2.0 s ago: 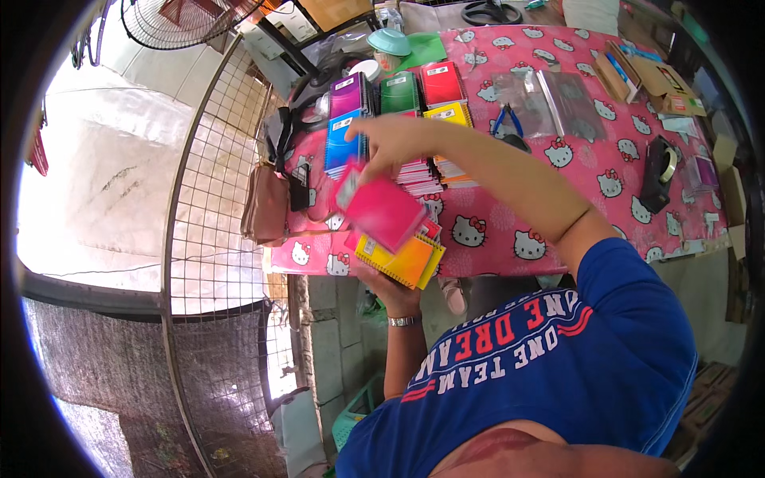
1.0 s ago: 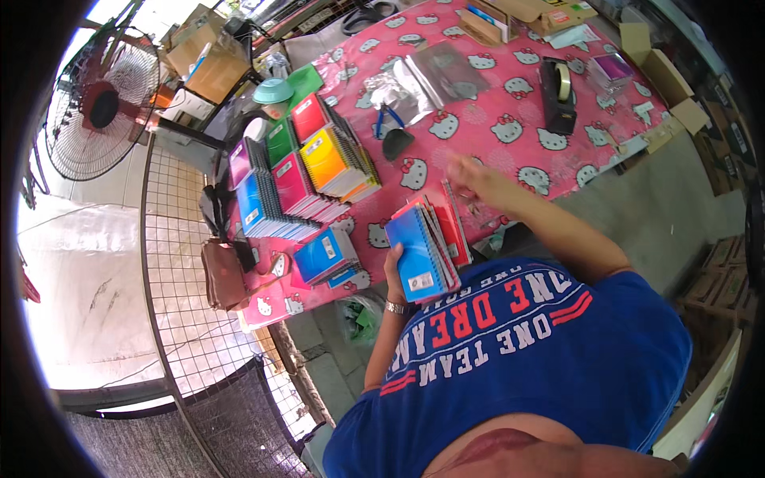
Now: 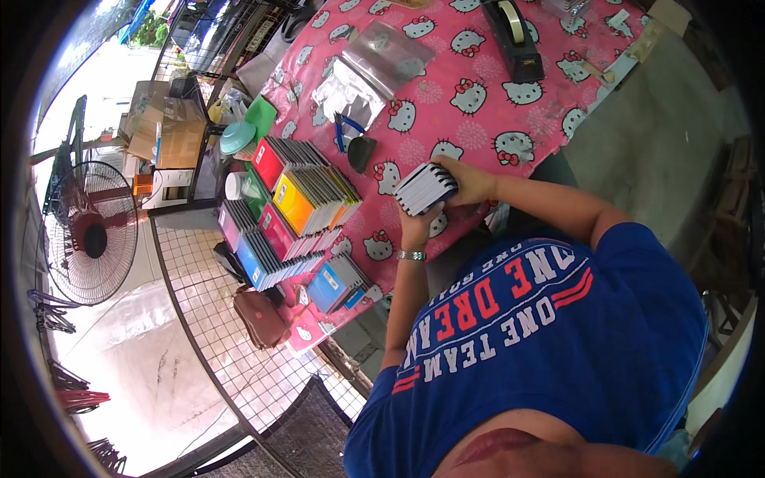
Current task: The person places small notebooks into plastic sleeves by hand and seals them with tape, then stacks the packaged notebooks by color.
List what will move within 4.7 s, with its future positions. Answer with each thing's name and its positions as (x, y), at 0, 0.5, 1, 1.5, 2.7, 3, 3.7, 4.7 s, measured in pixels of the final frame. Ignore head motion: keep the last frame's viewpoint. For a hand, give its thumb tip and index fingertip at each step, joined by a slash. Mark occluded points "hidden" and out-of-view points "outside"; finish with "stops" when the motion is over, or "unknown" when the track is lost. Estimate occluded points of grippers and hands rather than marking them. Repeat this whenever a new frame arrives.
bundle of small spiral notebooks: (426, 189) (412, 200) (447, 135) (448, 134) (462, 130) (459, 118) (465, 125) (501, 134)
clear plastic sleeve: hidden hidden hidden hidden (372, 67) (349, 84) (450, 164) (452, 155)
left hand: (439, 206)/(408, 180) (441, 211)/(429, 194) (470, 153)/(463, 140) (467, 150)/(463, 134) (389, 73)/(388, 71) (313, 84)/(308, 74) (464, 213)/(463, 205) (453, 198)/(449, 184)
right hand: (443, 203)/(425, 165) (423, 215)/(399, 168) (470, 140)/(470, 113) (474, 132)/(473, 95) (474, 154)/(473, 111) (470, 150)/(468, 109) (462, 106)/(487, 91) (505, 107)/(514, 119)

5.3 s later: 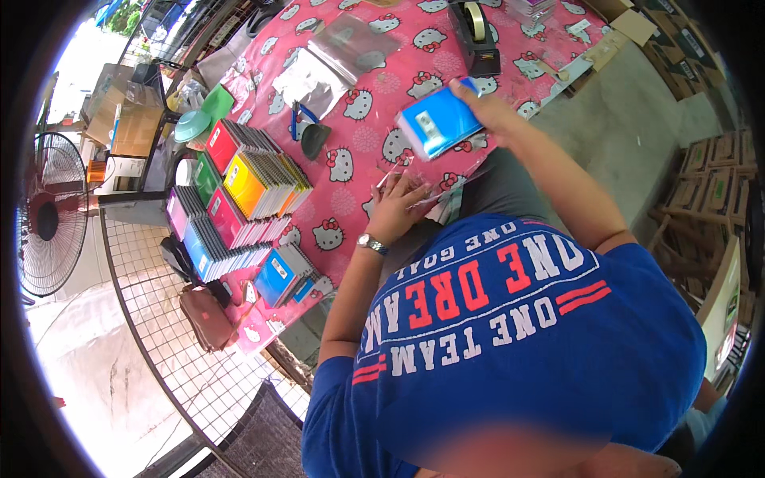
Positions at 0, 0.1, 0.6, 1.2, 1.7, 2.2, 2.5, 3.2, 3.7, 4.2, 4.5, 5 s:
bundle of small spiral notebooks: (440, 121) (408, 145) (402, 158) (399, 157) (404, 156) (404, 156) (404, 156) (392, 168) (406, 160) (392, 162) (395, 160) (410, 155)
clear plastic sleeve: (421, 165) (416, 171) (410, 181) (401, 177) (420, 184) (415, 164) (414, 165) (387, 178) (399, 158) (387, 159) (391, 158) (410, 148)
left hand: (423, 209)/(428, 188) (415, 215)/(419, 194) (419, 228)/(420, 214) (373, 198)/(378, 197) (405, 238)/(407, 232) (426, 203)/(414, 178) (441, 204)/(423, 171) (434, 200)/(417, 167) (398, 173)/(391, 155) (358, 166)/(351, 162) (375, 200)/(367, 187) (398, 160)/(390, 145)
right hand: (448, 84)/(450, 110) (410, 113)/(423, 130) (398, 132)/(424, 144) (436, 198)/(412, 158) (477, 181)/(466, 173) (450, 131)/(453, 132) (437, 129)/(432, 135) (386, 163)/(389, 154) (386, 136)/(386, 130) (405, 161)/(396, 152) (410, 160)/(401, 151) (451, 117)/(451, 103)

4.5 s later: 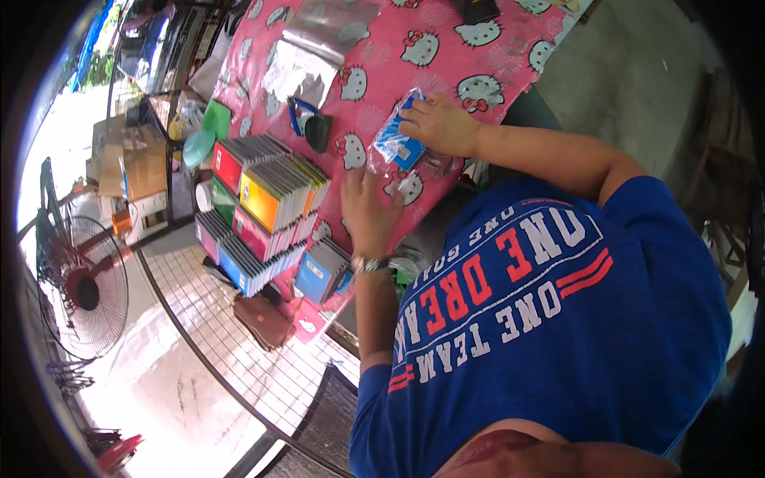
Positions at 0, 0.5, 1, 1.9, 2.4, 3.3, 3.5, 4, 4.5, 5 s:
bundle of small spiral notebooks: (403, 136) (419, 125) (412, 122) (403, 131) stops
clear plastic sleeve: (398, 135) (416, 118) (412, 113) (403, 131) stops
strip of clear tape: hidden hidden hidden (479, 16) (474, 15) (489, 25) (488, 19) (379, 67) (407, 125) hidden
left hand: (391, 185)/(379, 174) (406, 135)/(394, 121) (406, 135)/(404, 136) (410, 158)/(403, 134) (409, 161)/(402, 142) (407, 161)/(401, 141) (408, 161)/(401, 140) (407, 159)/(401, 141) (409, 160)/(404, 141) (416, 162)/(408, 139)
right hand: (419, 133)/(406, 126) (450, 77)/(445, 62) (427, 183)/(406, 145) (482, 29)/(480, 35) (489, 31)/(490, 34) (497, 42)/(497, 50) (505, 39)/(506, 47) (378, 61)/(383, 66) (418, 136)/(426, 121) (421, 125)/(433, 114)

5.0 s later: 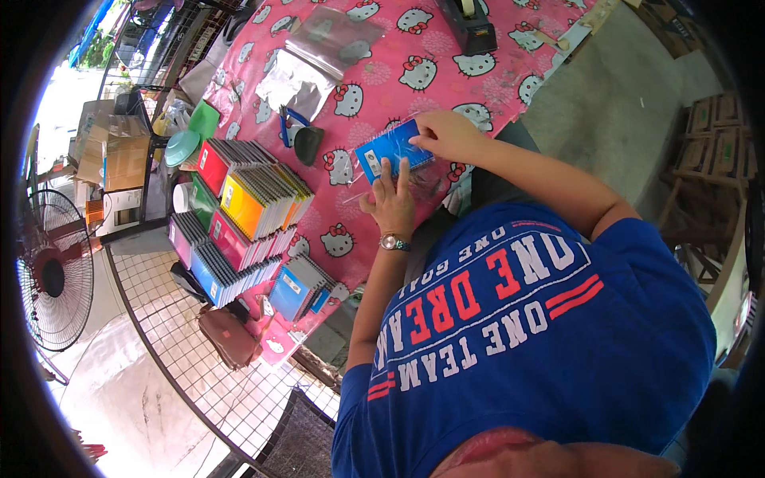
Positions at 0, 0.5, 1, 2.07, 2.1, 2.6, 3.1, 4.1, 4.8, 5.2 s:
bundle of small spiral notebooks: (393, 152) (393, 151) (379, 155) (413, 156) (414, 155) (408, 148) (411, 142) (416, 150) (413, 145) (412, 145)
clear plastic sleeve: (393, 154) (393, 154) (368, 162) (411, 154) (413, 153) (406, 139) stops
strip of clear tape: hidden hidden hidden hidden hidden hidden (471, 18) (409, 128) hidden hidden
left hand: (403, 182)/(399, 158) (406, 188)/(382, 166) (431, 173)/(402, 139) (410, 163)/(375, 140) (410, 164)/(374, 141) (416, 173)/(403, 145) (435, 177)/(426, 142) (438, 173)/(435, 138) (412, 157)/(395, 125) (403, 164)/(399, 144)
right hand: (415, 144)/(426, 136) (425, 159)/(430, 153) (393, 139)/(381, 131) (433, 198)/(430, 136) (434, 197)/(430, 137) (427, 198)/(408, 165) (477, 24)/(481, 26) (418, 135)/(425, 119) (404, 121)/(399, 109) (416, 155)/(396, 121)

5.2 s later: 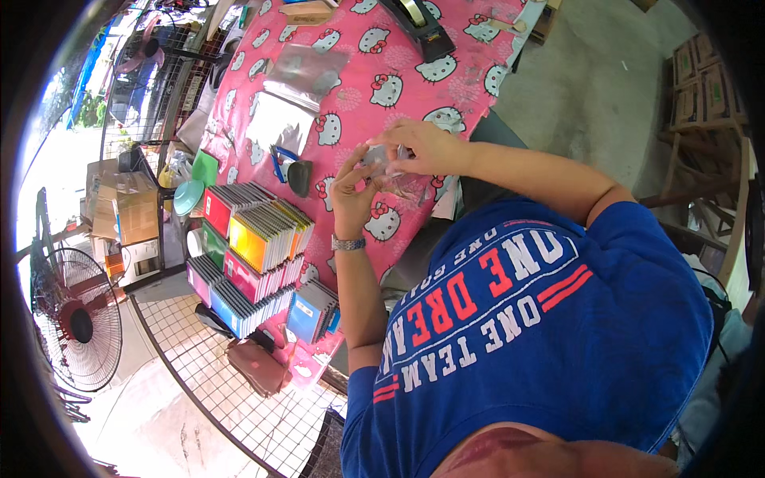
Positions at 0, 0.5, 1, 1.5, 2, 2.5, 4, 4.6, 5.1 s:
bundle of small spiral notebooks: (387, 161) (396, 160) (393, 162) (393, 162) (393, 165) (367, 165) stops
clear plastic sleeve: (385, 160) (395, 160) (393, 162) (393, 162) (393, 165) (367, 165) stops
strip of clear tape: hidden (421, 19) (431, 39) (376, 154) hidden hidden hidden hidden hidden
strip of clear tape: hidden hidden hidden hidden hidden hidden hidden (442, 45) (370, 154)
left hand: (386, 181)/(379, 162) (379, 164)/(374, 158) (376, 163)/(370, 143) (377, 162)/(360, 136) (352, 187)/(351, 176) (378, 183)/(362, 169) (391, 184)/(371, 172) (429, 174)/(389, 152) (423, 175)/(388, 154)
right hand: (394, 170)/(368, 142) (421, 28)/(427, 18) (440, 36)/(438, 41) (380, 156)/(382, 130) (370, 170)/(361, 139) (400, 171)/(367, 131) (393, 174)/(378, 162) (443, 47)/(440, 51) (379, 157)/(383, 135)

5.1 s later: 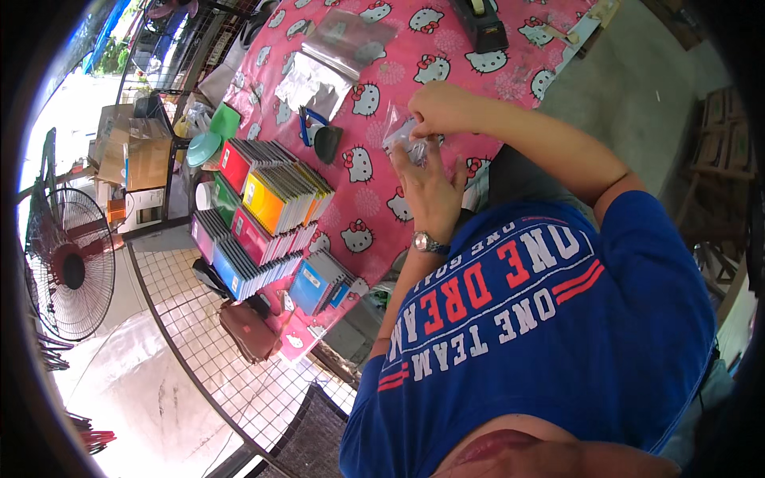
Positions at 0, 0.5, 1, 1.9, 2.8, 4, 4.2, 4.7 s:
bundle of small spiral notebooks: (410, 142) (413, 146) (412, 145) (413, 141) (418, 144) outside outside outside
clear plastic sleeve: (405, 137) (406, 140) (408, 139) (413, 140) (418, 144) outside outside outside
strip of clear tape: hidden hidden hidden (474, 10) (399, 137) hidden hidden hidden
left hand: (460, 162)/(429, 134) (410, 164)/(404, 150) (422, 165)/(388, 125) (398, 149)/(392, 142) (395, 138)/(400, 123) (415, 185)/(401, 169) (414, 193)/(398, 179) (419, 188)/(404, 175)
right hand: (417, 136)/(424, 115) (408, 163)/(398, 143) (405, 128)/(393, 117) (467, 24)/(467, 22) (403, 144)/(412, 115) outside outside (385, 43)/(389, 41)

